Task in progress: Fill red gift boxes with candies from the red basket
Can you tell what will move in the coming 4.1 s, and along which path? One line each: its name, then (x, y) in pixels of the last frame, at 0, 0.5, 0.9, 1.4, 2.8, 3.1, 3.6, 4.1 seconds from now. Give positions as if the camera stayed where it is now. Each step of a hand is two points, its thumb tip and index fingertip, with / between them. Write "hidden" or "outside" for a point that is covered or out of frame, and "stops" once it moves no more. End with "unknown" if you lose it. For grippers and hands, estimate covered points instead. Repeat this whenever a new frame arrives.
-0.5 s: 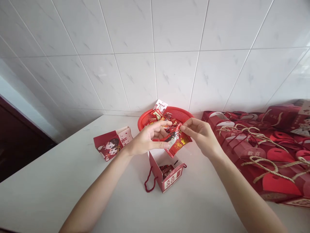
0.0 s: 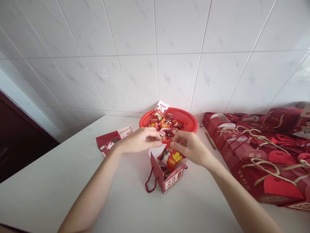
red gift box with rope handles: (168, 173) (168, 173) (167, 181) (168, 182) (184, 173) (184, 173) (185, 173) (190, 174)
red and gold snack packet: (171, 159) (169, 174) (169, 174) hidden hidden hidden hidden hidden
left hand: (163, 142)/(161, 144) (154, 157)/(154, 157) (152, 182)/(155, 168) (162, 174)/(164, 154) (184, 156)/(176, 153) (176, 162)/(171, 159) (171, 168)/(173, 160) (182, 148)/(179, 142)
right hand: (171, 143)/(176, 146) (184, 148)/(189, 147) (182, 168)/(184, 166) (178, 189)/(180, 184) (188, 160)/(187, 160) (187, 160)/(182, 156) (185, 161)/(185, 162) (181, 156)/(187, 161)

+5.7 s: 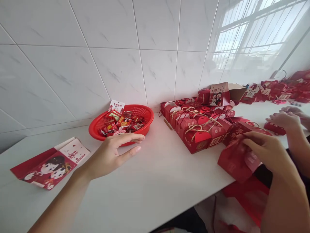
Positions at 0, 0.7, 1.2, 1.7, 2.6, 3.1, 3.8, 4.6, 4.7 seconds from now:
red gift box with rope handles: (241, 160) (226, 148) (220, 151) (220, 151) (220, 151) hidden hidden hidden hidden
red and white gift box with cartoon couple: (52, 164) (52, 164) (52, 164) (68, 158) (100, 145) (120, 157) (132, 156) (133, 160) (133, 160)
left hand: (140, 147)/(143, 139) (145, 145)/(148, 142) (129, 135)/(134, 136) unknown
right hand: (241, 139)/(238, 137) (229, 130)/(227, 127) unknown

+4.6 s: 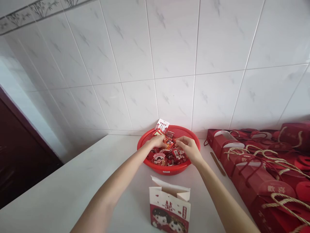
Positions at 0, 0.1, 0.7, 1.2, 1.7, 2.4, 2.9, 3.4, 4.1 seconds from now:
left hand: (166, 147)/(165, 142) (169, 147)/(168, 139) (171, 138)/(173, 135) (173, 157)/(177, 149) (176, 141)/(174, 141) (172, 164)/(177, 159) (177, 149)/(177, 145) (171, 138)/(174, 135) (176, 135)/(182, 128)
right hand: (176, 141)/(176, 143) (176, 141)/(177, 141) (182, 134)/(182, 134) (185, 134)/(185, 133) (185, 134)/(186, 133) (184, 135)/(184, 134) (186, 134)/(186, 133) (186, 134)/(187, 133) (184, 134)/(187, 132)

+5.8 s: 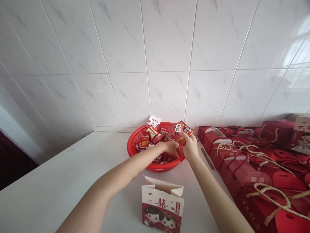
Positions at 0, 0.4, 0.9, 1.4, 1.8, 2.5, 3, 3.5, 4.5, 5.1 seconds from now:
left hand: (176, 157)/(176, 158) (174, 151)/(177, 150) (171, 133)/(170, 126) (174, 133)/(174, 128) (177, 130)/(177, 130) (158, 144)/(165, 139) (169, 165)/(172, 154) (168, 150)/(172, 149) (166, 161)/(174, 157) (163, 140)/(169, 137)

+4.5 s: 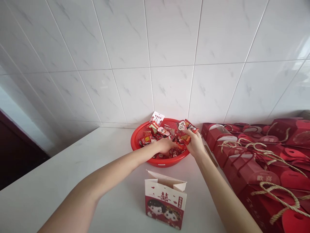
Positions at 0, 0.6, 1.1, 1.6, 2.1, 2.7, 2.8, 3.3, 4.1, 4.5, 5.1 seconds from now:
red and white gift box with cartoon couple: (165, 201) (165, 201) (165, 201) (165, 201) (165, 201) (165, 201) (165, 201) (166, 194) stops
bunch of red wrapped candy packets: (187, 130) (187, 130) (186, 130) (186, 130) (185, 130) (186, 145) (186, 146) (193, 143) (174, 162) (173, 167) (166, 168)
left hand: (168, 156)/(176, 152) (165, 136)/(171, 134) (164, 164)/(167, 165) (169, 148)/(175, 147) (172, 128)/(174, 126) (158, 141)/(159, 134) (154, 145)/(157, 142) (166, 179)/(168, 183) (161, 194)/(170, 169) stops
right hand: (182, 130)/(185, 128) (182, 130)/(185, 127) (182, 130)/(186, 128) (182, 130)/(185, 127) (180, 129)/(182, 127) (179, 153)/(178, 138) (181, 154)/(180, 139) (192, 147)/(188, 136) (173, 176)/(166, 164) (171, 179)/(162, 167) (163, 170)/(160, 162)

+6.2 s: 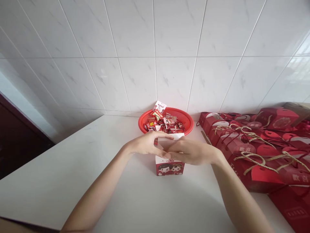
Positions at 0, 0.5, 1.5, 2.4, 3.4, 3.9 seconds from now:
red and white gift box with cartoon couple: (170, 160) (170, 158) (178, 154) outside (293, 117) (280, 123)
left hand: (169, 158)/(175, 139) (163, 146)/(174, 129) (173, 142)/(175, 139) (176, 138)/(174, 136) stops
right hand: (168, 155)/(174, 164) (179, 144)/(174, 127) (183, 145)/(190, 147) outside unknown

